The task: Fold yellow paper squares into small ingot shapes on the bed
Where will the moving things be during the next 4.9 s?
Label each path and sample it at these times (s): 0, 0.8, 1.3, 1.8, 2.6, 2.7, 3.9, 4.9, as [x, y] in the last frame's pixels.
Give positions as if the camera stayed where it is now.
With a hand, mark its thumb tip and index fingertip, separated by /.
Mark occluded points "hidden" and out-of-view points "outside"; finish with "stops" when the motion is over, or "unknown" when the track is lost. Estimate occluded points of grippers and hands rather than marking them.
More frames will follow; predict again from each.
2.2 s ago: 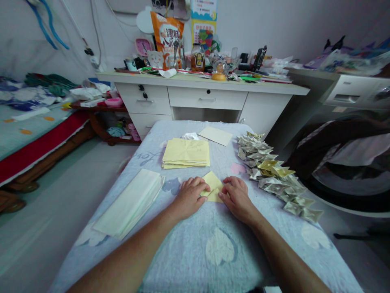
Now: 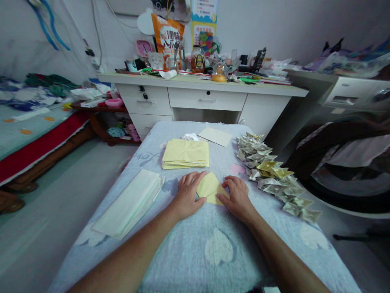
small folded yellow paper: [211, 189] [217, 184] [213, 185] [210, 201] [210, 204] [211, 203] [211, 202] [205, 209]
left hand: [204, 199]/[206, 172] [209, 196]/[201, 170] [204, 182]/[202, 184] [205, 194]/[208, 188] [207, 199]/[214, 192] [207, 200]/[213, 190] [206, 198]/[210, 183] [201, 188]/[198, 173]
right hand: [219, 194]/[222, 187] [221, 188]/[220, 186] [218, 197]/[213, 187] [220, 191]/[220, 185] [217, 194]/[218, 193] [218, 194]/[216, 190] [221, 193]/[218, 192] [224, 216]/[208, 204]

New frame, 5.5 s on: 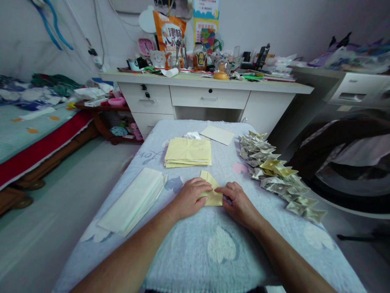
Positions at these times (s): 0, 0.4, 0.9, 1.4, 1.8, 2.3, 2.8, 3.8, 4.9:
left hand: [207, 198]/[216, 191] [213, 220]/[213, 202] [207, 204]/[204, 207] [206, 198]/[205, 202] [204, 196]/[204, 199] [205, 195]/[203, 197] [204, 193]/[203, 196] [205, 195]/[204, 189] [205, 195]/[211, 194]
right hand: [223, 199]/[213, 190] [218, 202]/[214, 203] [218, 202]/[218, 203] [219, 201]/[218, 201] [218, 198]/[218, 200] [218, 198]/[216, 195] [216, 196]/[213, 193] [214, 197]/[213, 192] [223, 195]/[214, 192]

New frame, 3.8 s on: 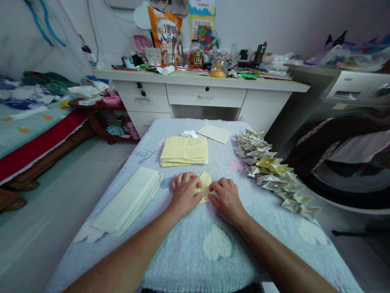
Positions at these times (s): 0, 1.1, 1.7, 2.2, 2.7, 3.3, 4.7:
left hand: [202, 194]/[201, 188] [201, 194]/[207, 192] [202, 196]/[206, 193] [202, 196]/[205, 193] [202, 195]/[206, 192] [201, 197]/[205, 193] [187, 204]/[202, 180]
right hand: [210, 195]/[209, 191] [219, 194]/[210, 191] [217, 198]/[216, 198] [216, 196]/[215, 197] [223, 198]/[215, 197] [206, 196]/[213, 192] [216, 195]/[215, 190]

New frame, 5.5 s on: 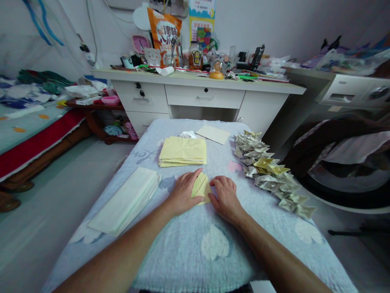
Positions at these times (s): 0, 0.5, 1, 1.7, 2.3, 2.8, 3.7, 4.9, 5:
small folded yellow paper: [202, 189] [201, 190] [199, 187] [210, 200] stops
left hand: [201, 198]/[202, 169] [203, 196]/[195, 163] [204, 187]/[201, 178] [203, 193]/[205, 180] [202, 197]/[213, 192] [206, 200]/[213, 200] [209, 212]/[214, 200] [207, 205]/[212, 199] [207, 203]/[211, 200]
right hand: [210, 194]/[210, 186] [210, 194]/[209, 188] [210, 189]/[212, 195] [213, 187]/[214, 176] [215, 193]/[209, 178] [218, 195]/[211, 180] [218, 209]/[214, 192] [220, 200]/[216, 200] [219, 198]/[216, 199]

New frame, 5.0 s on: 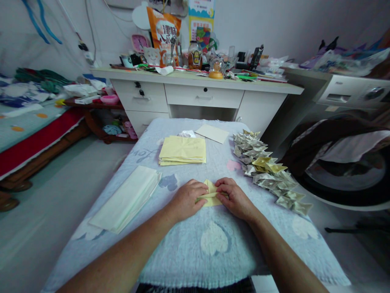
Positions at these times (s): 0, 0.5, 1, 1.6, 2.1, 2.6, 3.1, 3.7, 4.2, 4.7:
small folded yellow paper: [210, 195] [208, 194] [208, 195] [207, 195] [206, 195] [208, 195] [207, 195] [209, 186] stops
left hand: [207, 201]/[210, 198] [203, 193]/[199, 196] [198, 194]/[195, 192] [203, 196]/[203, 197] [200, 196]/[199, 189] [190, 197]/[196, 189] [190, 197]/[198, 188] [205, 188]/[207, 182] [208, 193]/[205, 180] [201, 195]/[205, 195]
right hand: [218, 196]/[215, 197] [218, 190]/[220, 193] [220, 190]/[224, 193] [214, 194]/[214, 193] [207, 194]/[216, 189] [225, 192]/[225, 182] [217, 193]/[219, 187] [219, 186]/[222, 176] [219, 190]/[219, 190] [224, 192]/[218, 188]

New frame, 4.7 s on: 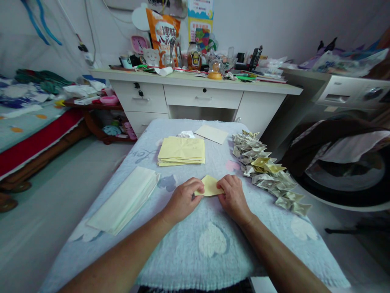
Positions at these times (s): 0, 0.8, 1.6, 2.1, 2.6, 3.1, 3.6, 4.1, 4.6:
left hand: [199, 196]/[204, 195] [197, 190]/[196, 192] [196, 187]/[192, 190] [193, 188]/[193, 185] [193, 188]/[200, 190] [197, 190]/[195, 190] [192, 189]/[192, 189] [191, 189]/[191, 190] [191, 186]/[194, 187]
right hand: [223, 193]/[217, 189] [220, 188]/[219, 189] [221, 185]/[224, 190] [221, 186]/[224, 188] [220, 189]/[214, 190] [204, 187]/[212, 184] [204, 189]/[213, 184] [227, 187]/[227, 182] [209, 195]/[207, 186]

